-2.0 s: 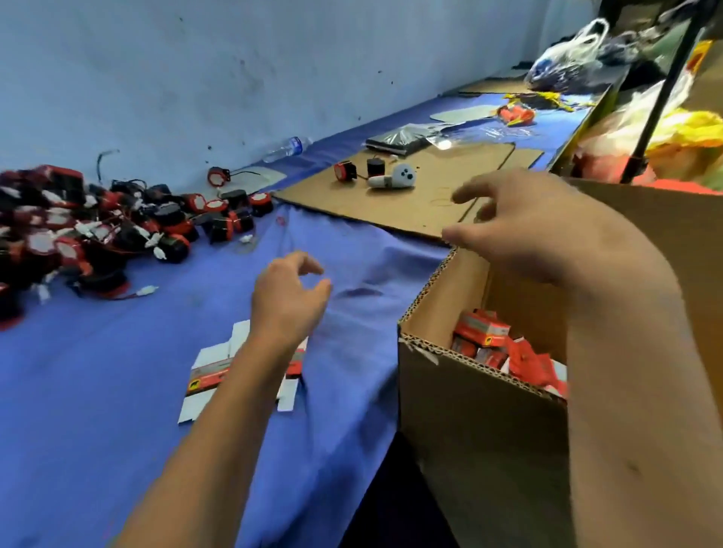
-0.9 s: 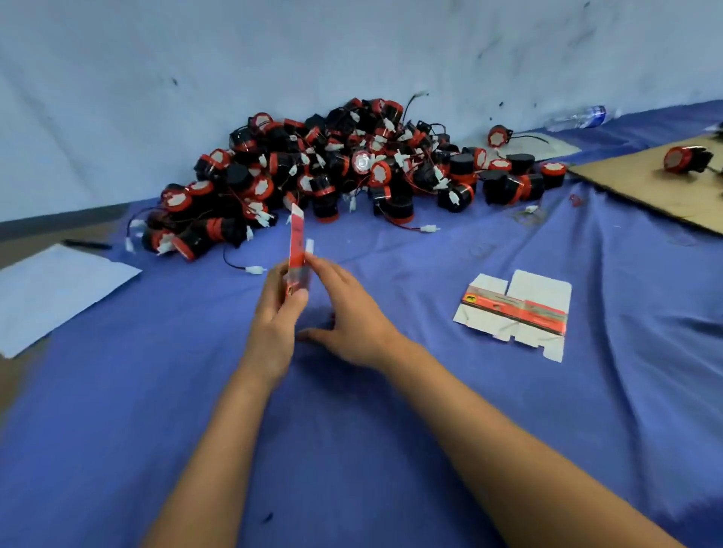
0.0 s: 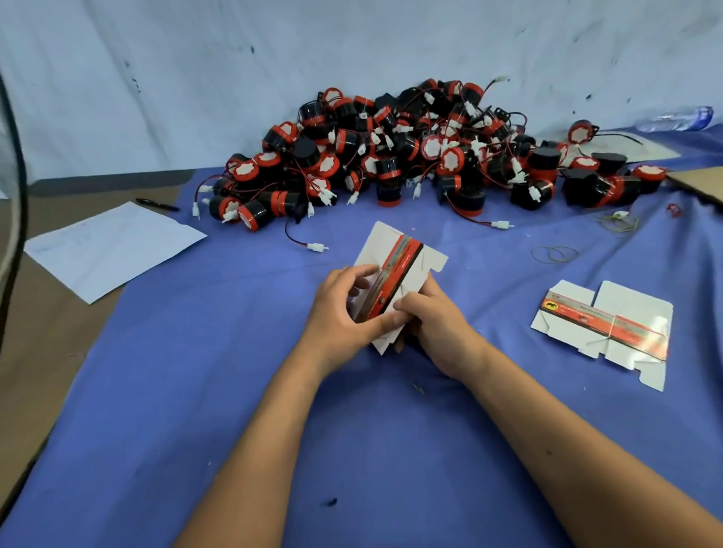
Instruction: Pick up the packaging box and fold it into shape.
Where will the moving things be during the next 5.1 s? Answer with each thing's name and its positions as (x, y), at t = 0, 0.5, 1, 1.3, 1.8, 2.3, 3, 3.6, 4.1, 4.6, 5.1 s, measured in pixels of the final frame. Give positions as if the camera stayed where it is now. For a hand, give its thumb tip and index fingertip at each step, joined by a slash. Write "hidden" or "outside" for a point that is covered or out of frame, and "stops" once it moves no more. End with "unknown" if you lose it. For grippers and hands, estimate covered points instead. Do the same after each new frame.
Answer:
red and white packaging box: (390, 282) (386, 277) (372, 275) (362, 287) (373, 300) (435, 267) (347, 274) (377, 275) (375, 286) (344, 276) (335, 280)
left hand: (408, 316)/(379, 270) (399, 316)/(378, 269) (389, 300)/(372, 275) (377, 265)/(385, 290) (388, 311)/(392, 286) (416, 348)/(380, 248) (374, 295)/(333, 239) (389, 320)/(330, 235) (386, 315)/(365, 245) (353, 259)/(344, 246) (340, 261)/(336, 248)
right hand: (395, 305)/(381, 274) (391, 279)/(378, 264) (372, 297)/(364, 263) (370, 320)/(375, 246) (382, 285)/(381, 253) (458, 245)/(425, 243) (404, 258)/(418, 221) (386, 280)/(378, 253) (393, 268)/(363, 266) (352, 325)/(349, 264) (347, 318)/(350, 254)

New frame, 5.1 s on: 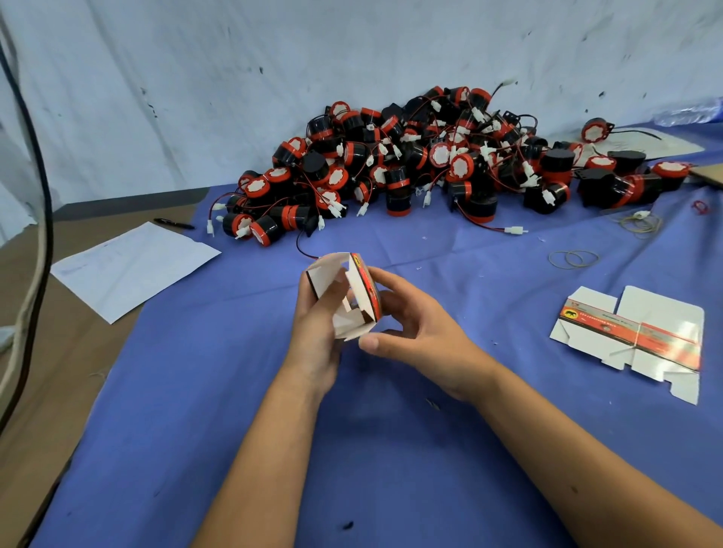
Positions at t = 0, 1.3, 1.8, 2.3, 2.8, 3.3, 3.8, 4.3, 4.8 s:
red and white packaging box: (345, 296) (365, 296) (365, 289) (362, 286) (404, 279) (400, 279) (406, 275) (404, 277) (417, 284)
left hand: (350, 276)/(346, 262) (356, 282)/(364, 260) (356, 269)/(358, 255) (368, 271)/(355, 244) (382, 277)/(384, 247) (368, 276)/(383, 256) (388, 282)/(387, 249) (382, 286)/(383, 250) (392, 293)/(397, 256)
right hand: (358, 334)/(360, 268) (373, 319)/(370, 280) (376, 322)/(371, 282) (377, 310)/(373, 266) (407, 275)/(404, 280) (402, 273)/(396, 284) (416, 269)/(397, 277) (403, 279)/(395, 277) (410, 285)/(402, 280)

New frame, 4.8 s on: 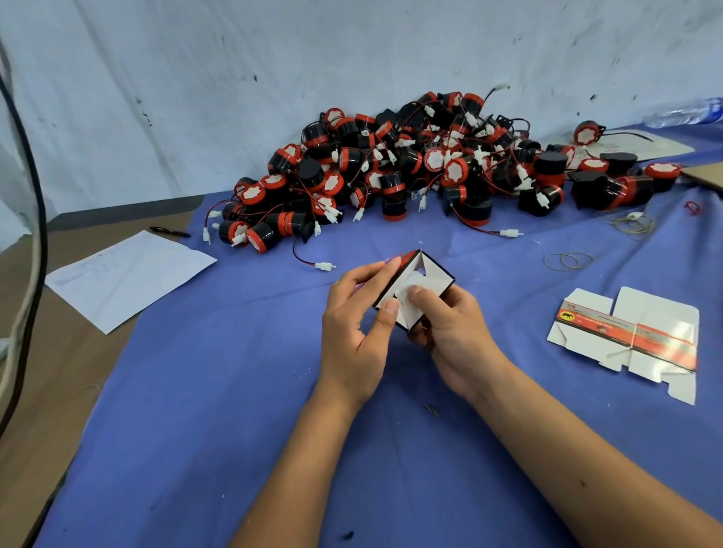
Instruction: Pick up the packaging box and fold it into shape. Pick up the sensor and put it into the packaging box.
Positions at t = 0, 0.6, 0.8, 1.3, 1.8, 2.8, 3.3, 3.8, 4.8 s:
red and white packaging box: (413, 289) (399, 283) (419, 288) (404, 284) (402, 287) (379, 297) (339, 292) (370, 264) (377, 311)
black and red wired sensor: (394, 206) (394, 206) (394, 206) (394, 206) (394, 206) (394, 206) (394, 206) (395, 192) (453, 249)
left hand: (388, 298)/(393, 262) (371, 290)/(381, 262) (388, 293)/(397, 261) (368, 285)/(378, 262) (370, 285)/(382, 266) (356, 295)/(364, 288) (309, 287)/(317, 286) (341, 256)/(344, 265) (355, 300)/(359, 307)
right hand: (407, 291)/(399, 285) (407, 289)/(401, 281) (418, 297)/(407, 289) (404, 291)/(402, 288) (403, 295)/(401, 275) (393, 350)/(388, 347) (375, 293)/(344, 301) (407, 224)/(379, 195) (432, 235)/(442, 240)

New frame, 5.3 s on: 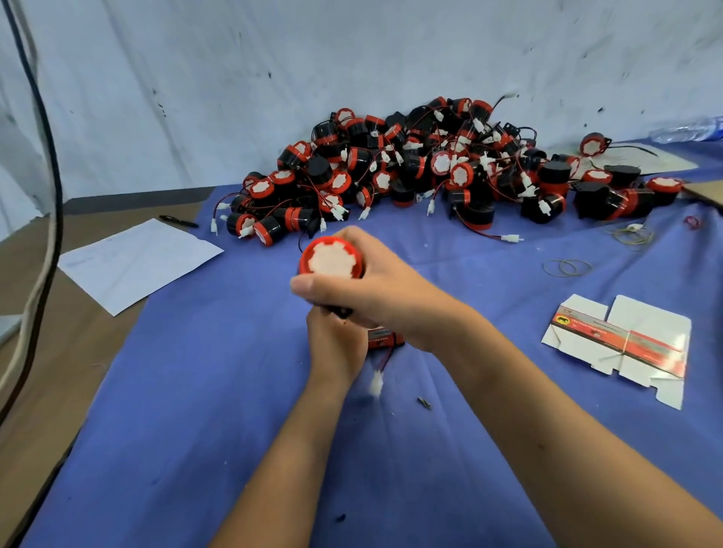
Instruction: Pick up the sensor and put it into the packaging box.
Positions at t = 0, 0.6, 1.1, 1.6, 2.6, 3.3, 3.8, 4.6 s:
black and red wired sensor: (332, 269) (366, 289) (369, 302) (364, 307) (386, 307) (382, 305) hidden hidden
right hand: (293, 288)/(318, 268) (362, 301)/(370, 265) (377, 298)/(369, 290) (384, 303)/(387, 316) (415, 323)/(399, 313) (399, 284)/(398, 278) (403, 289)/(389, 288) (383, 278)/(384, 275)

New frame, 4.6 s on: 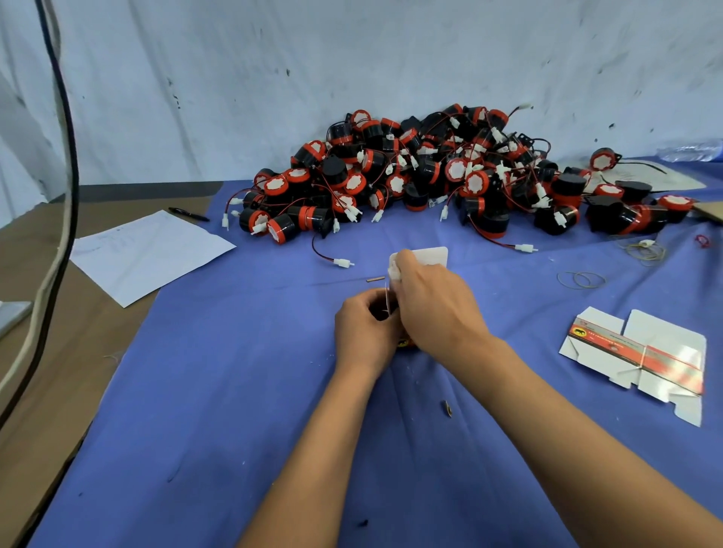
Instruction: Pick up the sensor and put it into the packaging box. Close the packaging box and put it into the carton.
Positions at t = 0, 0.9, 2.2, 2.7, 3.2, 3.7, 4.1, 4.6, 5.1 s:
red and white packaging box: (401, 311) (419, 324) (414, 300) (424, 315) (412, 325) stops
left hand: (403, 300)/(401, 322) (397, 304)/(397, 321) (417, 335)/(413, 299) (411, 328)/(408, 298) (386, 321)/(404, 301) (413, 329)/(405, 310) (408, 326)/(405, 309) (410, 343)/(401, 297) (413, 346)/(399, 280)
right hand: (405, 282)/(406, 279) (383, 294)/(399, 314) (402, 317)/(412, 334) (438, 299)/(431, 289) (438, 317)/(421, 308) (419, 338)/(417, 313) (414, 332)/(416, 314) (420, 311)/(414, 300) (418, 316)/(418, 301)

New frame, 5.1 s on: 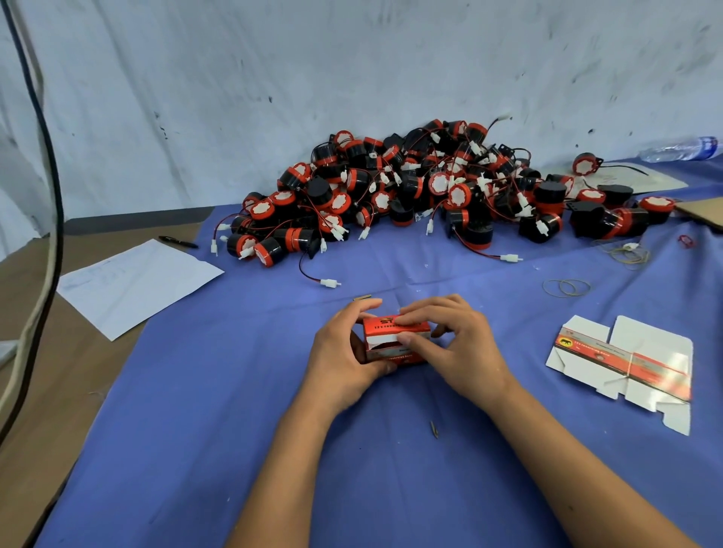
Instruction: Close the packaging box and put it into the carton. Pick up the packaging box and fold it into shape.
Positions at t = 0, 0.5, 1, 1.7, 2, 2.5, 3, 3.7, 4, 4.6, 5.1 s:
red and white packaging box: (393, 340) (389, 336) (388, 323) (388, 323) (385, 324) (389, 322) (412, 347) hidden hidden hidden hidden
red and white packaging box: (624, 365) (624, 365) (624, 365) (624, 365) (624, 365) (624, 365) (624, 365) (624, 365) (624, 365) (567, 335) (366, 325)
left hand: (399, 365)/(382, 300) (387, 350)/(388, 321) (380, 339)/(380, 333) (383, 340)/(377, 336) (386, 344)/(379, 341) (386, 343)/(378, 341) (406, 363)/(401, 358) unknown
right hand: (401, 335)/(400, 320) (409, 332)/(402, 324) (404, 340)/(407, 332) (414, 334)/(403, 334) (409, 334)/(401, 334) (406, 339)/(416, 339) (408, 365)/(417, 344) unknown

